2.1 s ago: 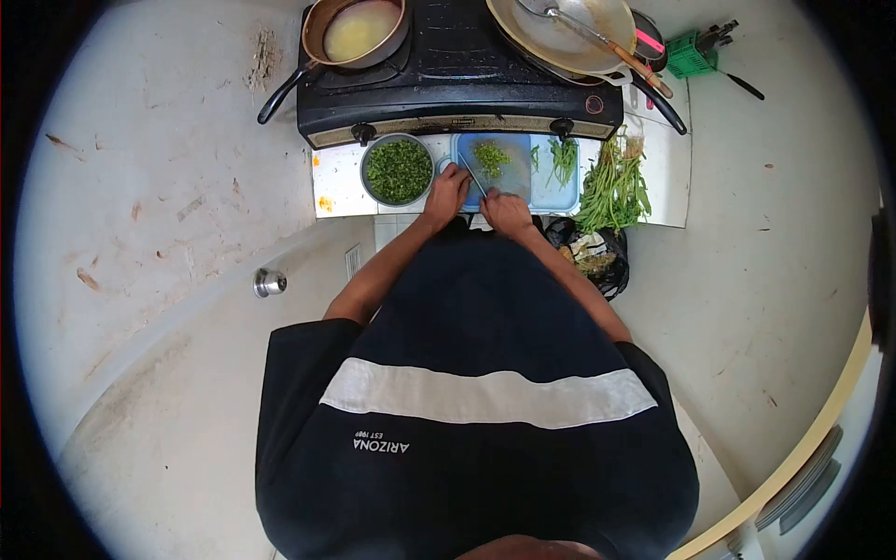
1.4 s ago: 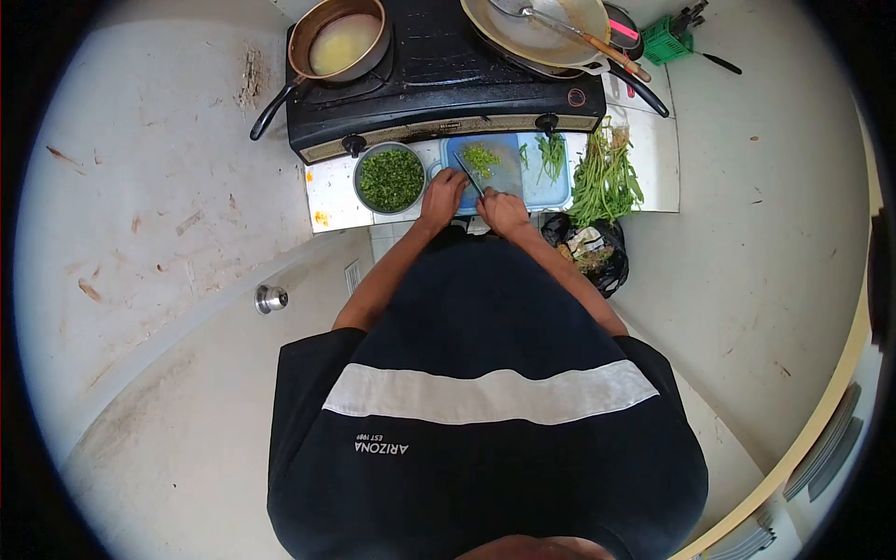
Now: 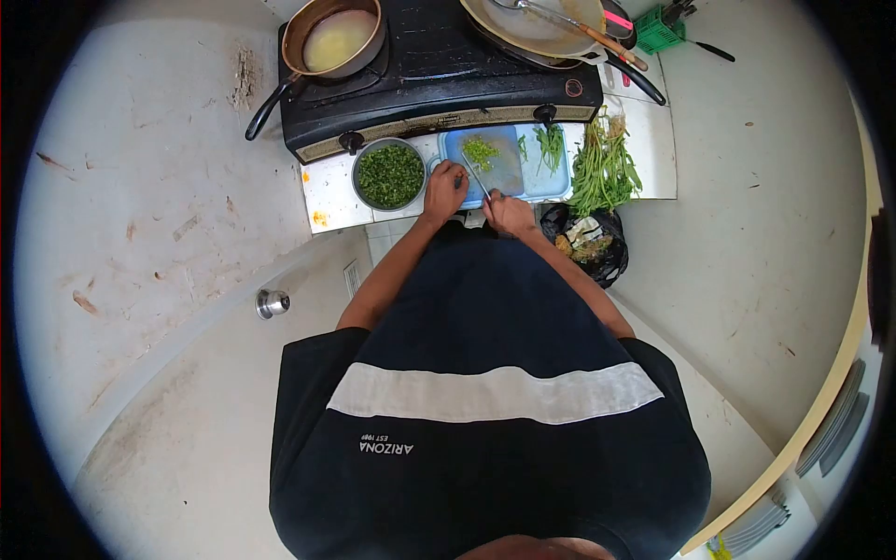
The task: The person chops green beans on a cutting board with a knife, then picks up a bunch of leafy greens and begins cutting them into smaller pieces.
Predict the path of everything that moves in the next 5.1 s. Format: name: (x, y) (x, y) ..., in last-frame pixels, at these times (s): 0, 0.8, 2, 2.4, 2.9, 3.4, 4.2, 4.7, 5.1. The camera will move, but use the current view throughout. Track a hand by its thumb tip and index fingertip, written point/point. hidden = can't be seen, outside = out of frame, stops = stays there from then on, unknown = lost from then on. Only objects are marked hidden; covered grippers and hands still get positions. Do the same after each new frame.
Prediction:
right hand: (484, 198)/(497, 196) (475, 191)/(487, 191) (474, 194)/(486, 196) (479, 196)/(491, 198) (479, 200)/(492, 201) (469, 186)/(480, 188) (484, 204)/(495, 200) stops

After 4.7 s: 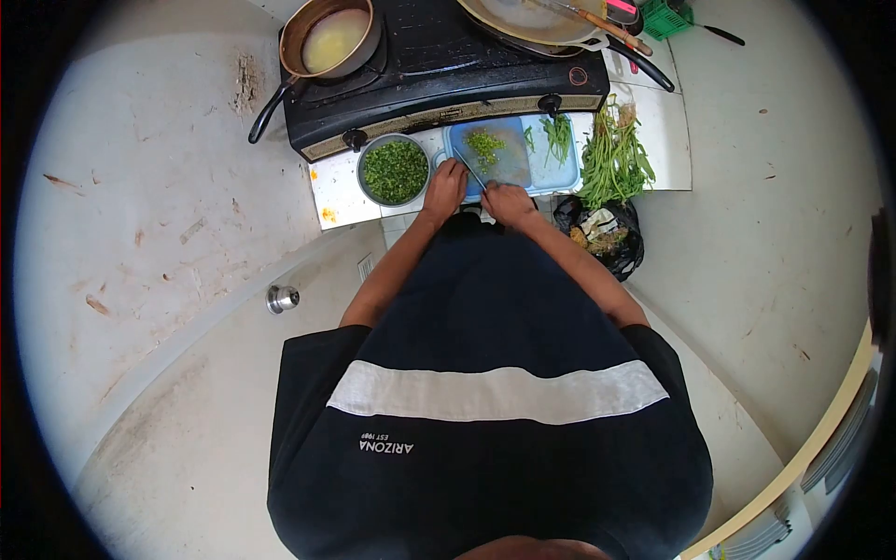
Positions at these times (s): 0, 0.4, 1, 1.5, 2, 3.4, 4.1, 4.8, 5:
small kitchen knife with red handle: (476, 176) (480, 179) (479, 180) (474, 177) (489, 170) (511, 184) (501, 156) (503, 173) (505, 168)
left hand: (466, 170)/(465, 168) (464, 169)/(464, 168) (462, 169)/(463, 168) (463, 170)/(462, 169) (466, 173)/(464, 157) (475, 171)/(475, 149) (466, 191)/(462, 172) (489, 174)/(484, 147) (492, 173)/(488, 148)
right hand: (481, 191)/(495, 189) (487, 192)/(500, 192) (485, 196)/(497, 192) (481, 190)/(494, 189) (497, 185)/(509, 177) (525, 197)/(536, 194) (517, 164)/(525, 156) (521, 187)/(526, 173) (520, 182)/(526, 171)

